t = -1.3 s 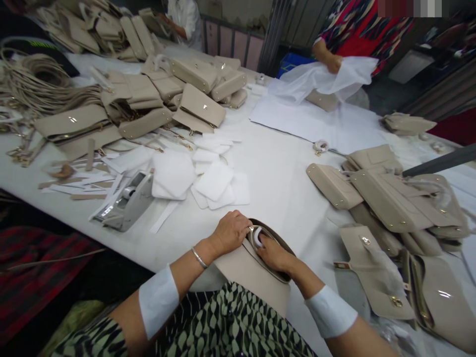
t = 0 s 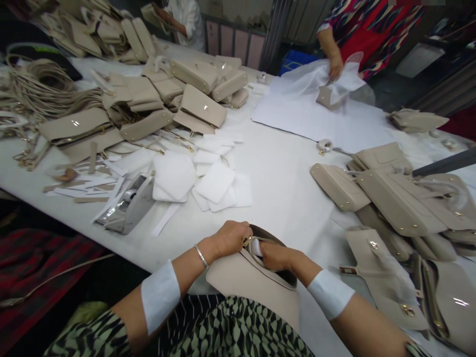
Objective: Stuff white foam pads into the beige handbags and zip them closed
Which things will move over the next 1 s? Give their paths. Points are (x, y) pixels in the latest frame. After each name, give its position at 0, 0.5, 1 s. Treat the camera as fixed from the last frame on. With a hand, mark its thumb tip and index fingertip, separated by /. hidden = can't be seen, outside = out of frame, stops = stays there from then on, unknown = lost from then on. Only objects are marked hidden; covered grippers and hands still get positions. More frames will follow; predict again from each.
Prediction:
right hand: (264, 259)/(255, 257) (260, 263)/(245, 251) (254, 251)/(247, 250)

